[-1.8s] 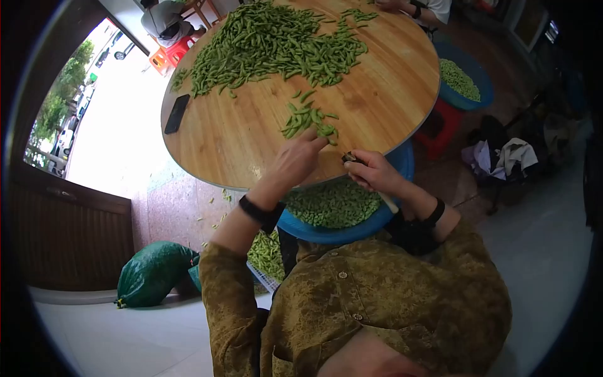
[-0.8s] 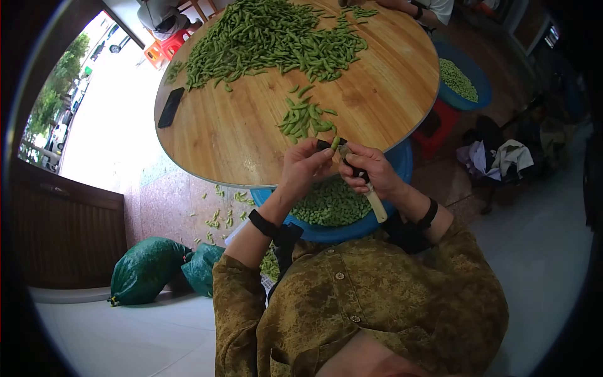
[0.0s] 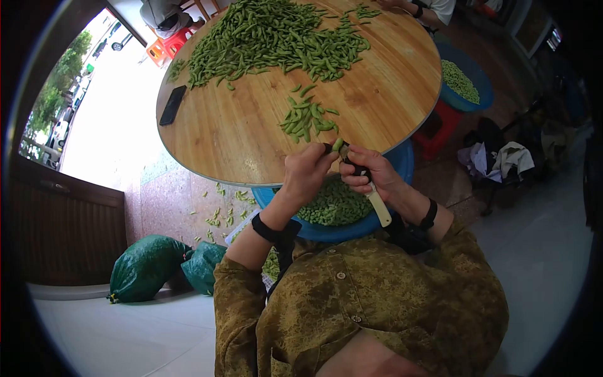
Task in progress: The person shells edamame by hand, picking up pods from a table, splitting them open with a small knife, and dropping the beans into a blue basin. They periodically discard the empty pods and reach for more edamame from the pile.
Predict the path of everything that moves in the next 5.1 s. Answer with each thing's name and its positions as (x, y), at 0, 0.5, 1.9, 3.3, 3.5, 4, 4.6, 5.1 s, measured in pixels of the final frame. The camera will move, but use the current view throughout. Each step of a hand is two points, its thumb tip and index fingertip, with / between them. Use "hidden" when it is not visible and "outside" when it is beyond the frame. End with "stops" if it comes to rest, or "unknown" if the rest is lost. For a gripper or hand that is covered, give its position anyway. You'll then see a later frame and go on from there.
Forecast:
green edamame pod: (337, 145) (338, 143) (334, 158) (340, 166) (341, 171) (337, 157) stops
left hand: (335, 154)/(329, 149) (330, 146)/(335, 160) (329, 160)/(333, 161) (339, 169)/(338, 169) (341, 174)/(338, 165) (332, 160)/(334, 154) stops
right hand: (353, 153)/(345, 154) (347, 160)/(339, 155) (347, 165)/(329, 156) (347, 170)/(347, 164) (346, 173)/(345, 173) (346, 166)/(342, 169) (351, 173)/(335, 166) (351, 171)/(334, 157)

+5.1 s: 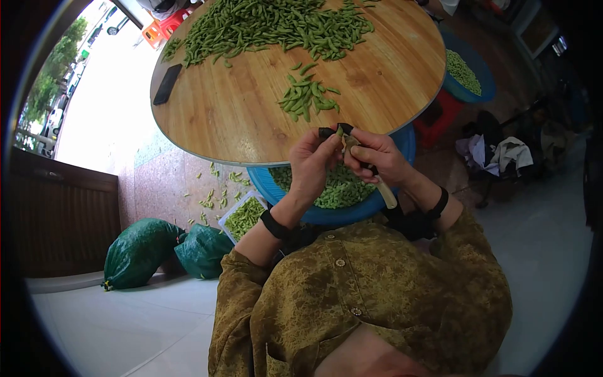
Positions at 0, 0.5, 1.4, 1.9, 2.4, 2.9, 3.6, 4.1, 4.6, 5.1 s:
small knife with cream handle: (374, 174) (372, 172) (381, 164) (381, 155) (371, 161) (370, 163) (379, 169) (380, 167) (380, 178) (376, 182)
green edamame pod: hidden hidden hidden (330, 102) (341, 119) (339, 124) (343, 132) (342, 131) (343, 148) (337, 152)
left hand: (334, 137)/(337, 133) (330, 136)/(335, 132) (279, 145)/(283, 139) (325, 104)/(325, 97) (335, 125)/(336, 125) (333, 127)/(335, 123) (339, 140)/(333, 133) (334, 128)/(340, 131) (341, 144)/(346, 139) (330, 154)/(331, 149)
right hand: (354, 151)/(335, 135) (353, 148)/(338, 142) (358, 149)/(356, 147) (369, 128)/(357, 120) (355, 135)/(340, 126) (353, 138)/(344, 139) (362, 138)/(346, 135) (362, 138)/(350, 138) (357, 157)/(348, 158) (358, 162)/(339, 145)

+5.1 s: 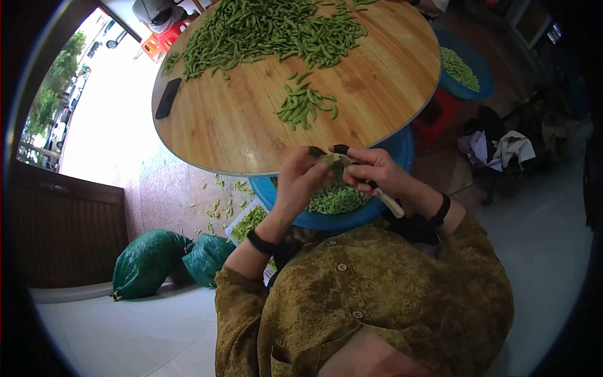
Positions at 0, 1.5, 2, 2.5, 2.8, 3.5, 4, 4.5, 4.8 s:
small knife with cream handle: (373, 188) (358, 176) (368, 168) (388, 168) (373, 170) (382, 165) (384, 165) (377, 167) (371, 172)
green edamame pod: (334, 159) (324, 143) (327, 149) hidden hidden hidden hidden hidden hidden
green edamame pod: (334, 111) (334, 111) (334, 111) (334, 111) (334, 111) (334, 111) (336, 109) (353, 130) (341, 131)
left hand: (326, 162)/(327, 157) (316, 144)/(321, 148) (323, 148)/(323, 156) (252, 204)/(249, 201) (260, 163)/(272, 147) (306, 130)/(306, 126) (338, 118)/(331, 114) (351, 131)/(353, 135) (336, 135)/(338, 135)
right hand: (354, 169)/(335, 153) (338, 155)/(321, 142) (355, 173)/(344, 162) (374, 138)/(358, 136) (354, 144)/(341, 143) (367, 136)/(355, 131) (371, 134)/(358, 130) (364, 136)/(353, 133) (356, 145)/(345, 142)

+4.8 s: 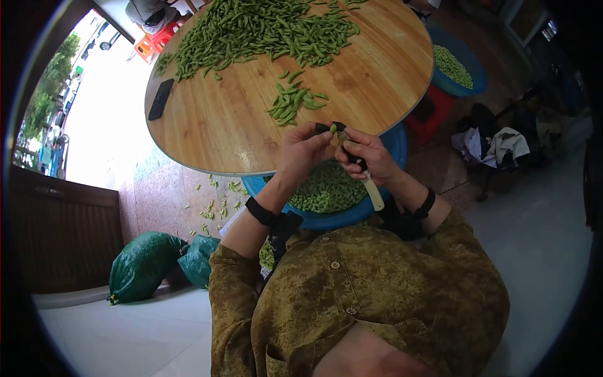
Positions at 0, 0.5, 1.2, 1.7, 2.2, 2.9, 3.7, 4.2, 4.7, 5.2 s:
small knife with cream handle: (364, 170) (363, 170) (367, 173) (358, 148) (370, 174) (370, 190) (366, 188) (365, 181) (356, 172) (355, 178)
green edamame pod: (334, 129) (333, 132) (333, 134) (339, 147) (341, 161) (340, 177) hidden hidden hidden hidden
left hand: (328, 133)/(330, 133) (327, 134)/(330, 135) (330, 139)/(325, 141) (333, 149)/(334, 153) (336, 166)/(331, 163) (335, 190)/(336, 184) (264, 194)/(258, 190) (297, 99)/(293, 92) (315, 135)/(315, 148) (310, 142)/(319, 138)
right hand: (348, 142)/(337, 139) (347, 144)/(334, 141) (350, 141)/(339, 139) (341, 144)/(344, 134) (346, 163)/(344, 162) (347, 177)/(345, 183) (338, 180)/(340, 179) (342, 165)/(337, 166) (340, 147)/(324, 139) (339, 149)/(325, 149)

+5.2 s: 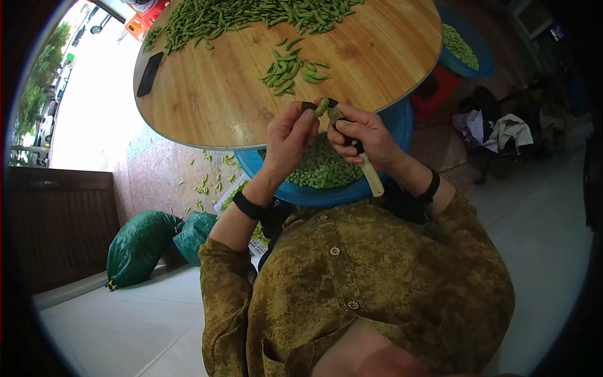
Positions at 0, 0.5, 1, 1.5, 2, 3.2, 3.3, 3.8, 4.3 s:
small knife with cream handle: (360, 153) (366, 153) (364, 154) (356, 125) (348, 133) (375, 137) (375, 137) (367, 137) (359, 140)
green edamame pod: (322, 107) (324, 113) (325, 108) (331, 117) (332, 138) (354, 147) (354, 146) (346, 150) (339, 154)
left hand: (310, 111)/(320, 108) (310, 113)/(323, 105) (319, 119)/(313, 119) (325, 126)/(329, 131) (330, 148)/(329, 149) (273, 170)/(273, 172) (274, 171)/(273, 173) (273, 171)/(272, 171) (272, 168)/(276, 165)
right hand: (343, 121)/(326, 119) (348, 120)/(335, 121) (345, 119)/(335, 120) (335, 122)/(343, 109) (338, 134)/(343, 124) (362, 138)/(363, 128) (363, 138)/(364, 128) (353, 141)/(353, 134) (347, 146)/(347, 138)

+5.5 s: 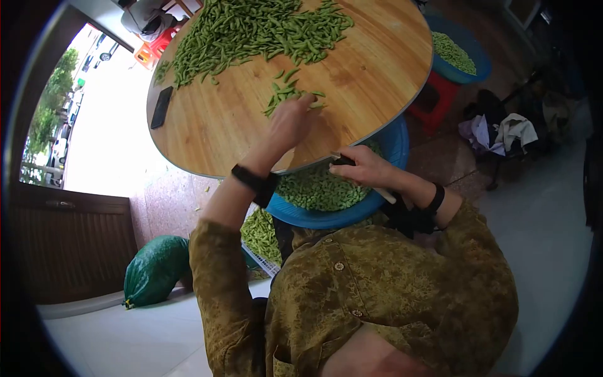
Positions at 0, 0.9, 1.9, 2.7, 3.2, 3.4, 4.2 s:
small knife with cream handle: (366, 177) (352, 167) (358, 168) (358, 166) (363, 170) (358, 168) (370, 163)
green edamame pod: (317, 106) (316, 137) (320, 137) (328, 139) (316, 152) (323, 154) hidden
left hand: (315, 111)/(312, 106) (312, 146)/(314, 143) (313, 146)/(314, 140) (323, 145)/(325, 146) (312, 155)/(314, 152) (320, 161)/(321, 161) (257, 204)/(249, 200)
right hand: (333, 172)/(340, 173) (332, 144)/(318, 143) (337, 136)/(319, 133) (329, 148)/(331, 141) (337, 161)/(338, 150) (332, 156)/(334, 157) (347, 138)/(344, 143)

